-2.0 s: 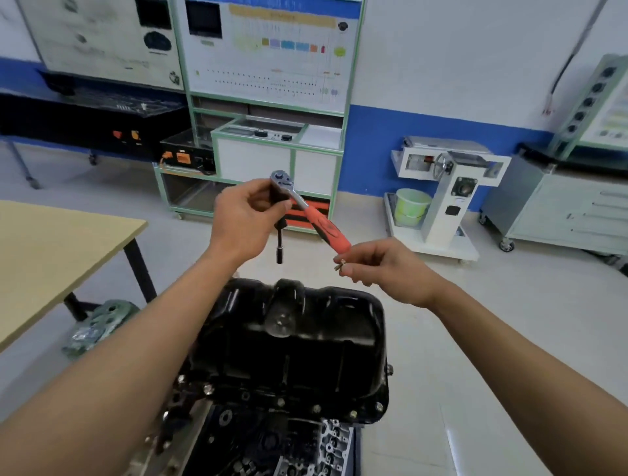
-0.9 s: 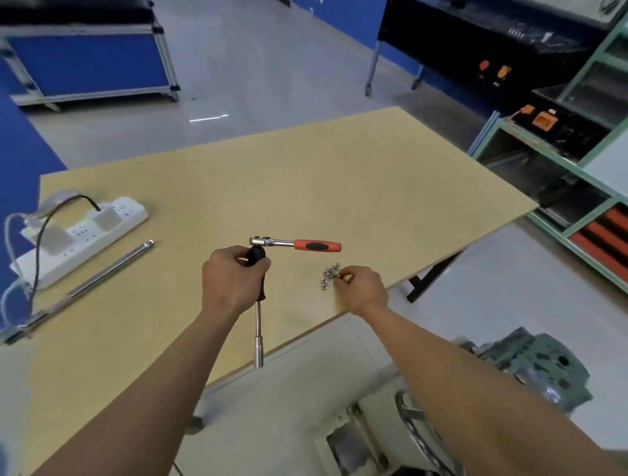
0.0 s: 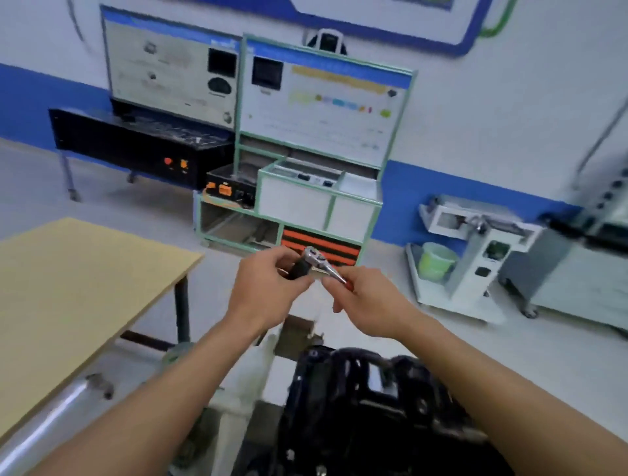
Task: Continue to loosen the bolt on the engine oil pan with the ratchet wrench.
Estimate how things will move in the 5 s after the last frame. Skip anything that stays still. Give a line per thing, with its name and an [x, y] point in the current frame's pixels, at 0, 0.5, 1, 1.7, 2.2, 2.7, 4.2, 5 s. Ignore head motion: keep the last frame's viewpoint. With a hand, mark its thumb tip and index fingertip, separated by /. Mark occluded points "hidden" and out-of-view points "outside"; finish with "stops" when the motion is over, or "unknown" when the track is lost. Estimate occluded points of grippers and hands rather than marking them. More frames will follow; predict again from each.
red-handled ratchet wrench with socket extension: [314, 259] outside [620, 436] [593, 447] [625, 472] [574, 440] [598, 456] [571, 433]
left hand: [314, 277]/[308, 267] outside [599, 445]/[580, 437] [572, 454]/[555, 449] [616, 466]/[606, 469] outside/[588, 449] [582, 475]/[531, 429] outside/[539, 449]
right hand: [323, 278]/[337, 300] outside outside outside outside [593, 431]/[601, 444] outside [602, 446]/[579, 410]

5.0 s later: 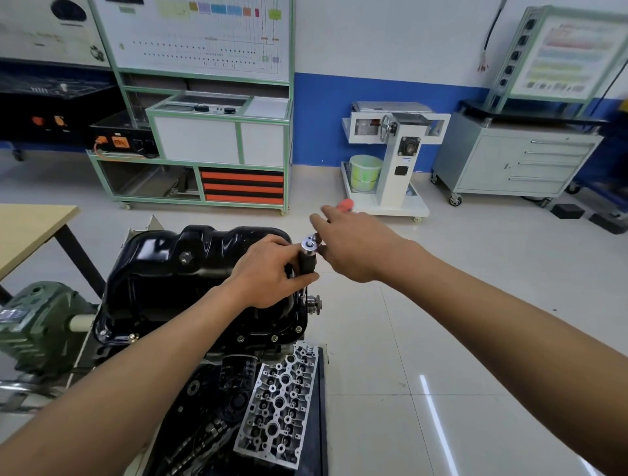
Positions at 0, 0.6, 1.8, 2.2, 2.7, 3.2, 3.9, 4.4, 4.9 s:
right hand: [327, 245]/[318, 225] [337, 241]/[305, 249] [324, 247]/[282, 245] [303, 264]/[342, 261] [341, 245]/[300, 221] [299, 256]/[333, 255] [324, 244]/[293, 215] [300, 253]/[322, 252] [335, 237]/[297, 226]

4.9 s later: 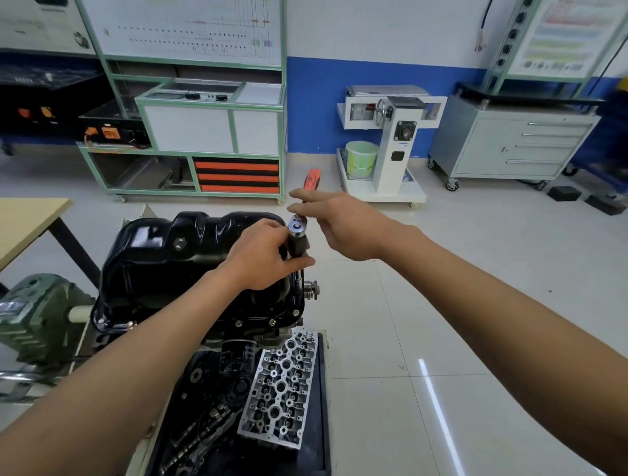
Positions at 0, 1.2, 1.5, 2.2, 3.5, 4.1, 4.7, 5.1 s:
red-handled ratchet wrench with socket extension: [297, 227] [304, 225] [304, 229] [300, 231] [316, 230] [303, 225] [307, 228] [295, 226]
left hand: [313, 259]/[300, 257] [318, 257]/[299, 250] [316, 256]/[293, 253] [319, 267]/[303, 259] [310, 256]/[296, 251] [315, 258]/[308, 251] [320, 257]/[295, 256] [310, 264]/[313, 250]
right hand: [328, 219]/[291, 209] [308, 228]/[319, 215] [299, 243]/[332, 244] [310, 233]/[311, 225] [307, 248]/[349, 249] [323, 223]/[286, 205] [304, 250]/[337, 243] [326, 227]/[287, 217]

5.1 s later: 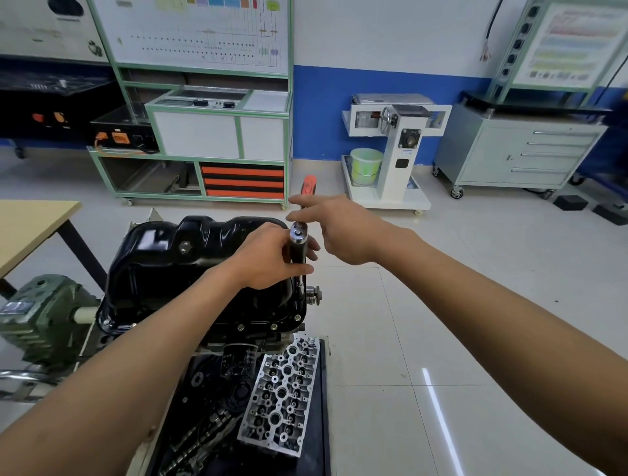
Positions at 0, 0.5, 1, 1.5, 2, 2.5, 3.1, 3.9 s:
left hand: [313, 270]/[316, 256] [317, 258]/[298, 265] [309, 264]/[315, 249] [316, 253]/[309, 257] [312, 263]/[313, 252] [318, 256]/[305, 255] [312, 264]/[313, 252] [318, 260]/[315, 253]
right hand: [329, 233]/[290, 222] [296, 259]/[328, 264] [325, 230]/[288, 213] [294, 253]/[327, 267] [337, 223]/[296, 216] [295, 248]/[331, 249] [331, 229]/[290, 215] [303, 256]/[336, 251]

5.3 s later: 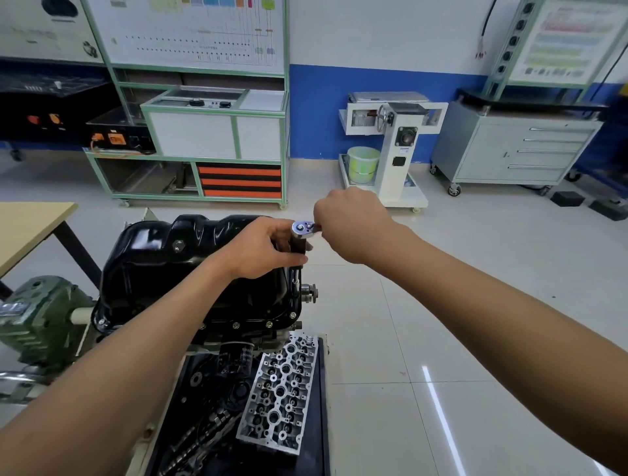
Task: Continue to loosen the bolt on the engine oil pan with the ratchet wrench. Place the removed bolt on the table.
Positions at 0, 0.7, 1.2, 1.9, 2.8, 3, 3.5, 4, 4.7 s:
red-handled ratchet wrench with socket extension: [304, 230] [291, 234] [294, 228] [298, 229] [273, 195] [270, 198] [271, 198] [133, 115] outside
small silver bolt: hidden hidden hidden hidden [300, 295] [299, 292] [298, 286] [224, 203] hidden
left hand: [304, 259]/[316, 241] [304, 256]/[293, 257] [302, 261]/[305, 250] [308, 254]/[306, 247] [295, 220]/[290, 223] [293, 220]/[287, 224] [293, 220]/[288, 225] [178, 132]/[169, 137] outside
right hand: [332, 220]/[325, 222] [278, 252]/[313, 252] [319, 221]/[288, 217] [308, 244]/[326, 243] [294, 303]/[298, 297] [294, 297]/[299, 297] [297, 288]/[299, 290] [223, 204]/[219, 206] outside

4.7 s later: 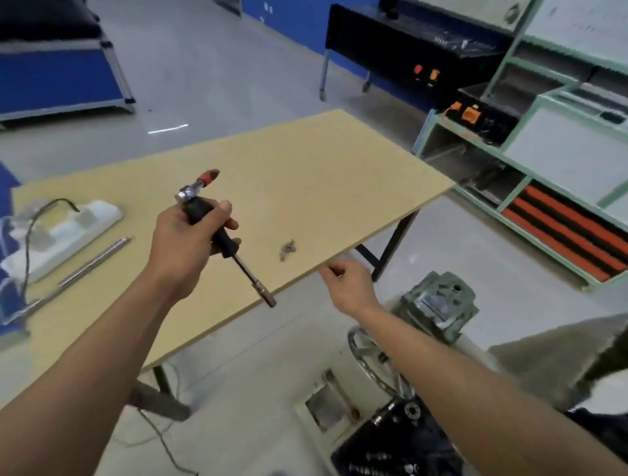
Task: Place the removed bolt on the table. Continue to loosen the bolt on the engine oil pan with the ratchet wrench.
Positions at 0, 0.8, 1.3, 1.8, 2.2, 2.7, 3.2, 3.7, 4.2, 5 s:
red-handled ratchet wrench with socket extension: [194, 203] [275, 182] hidden hidden hidden hidden hidden hidden hidden hidden
left hand: [225, 204]/[227, 214] [297, 191]/[296, 197] unknown
right hand: [322, 268]/[327, 288] [365, 210]/[362, 210] unknown

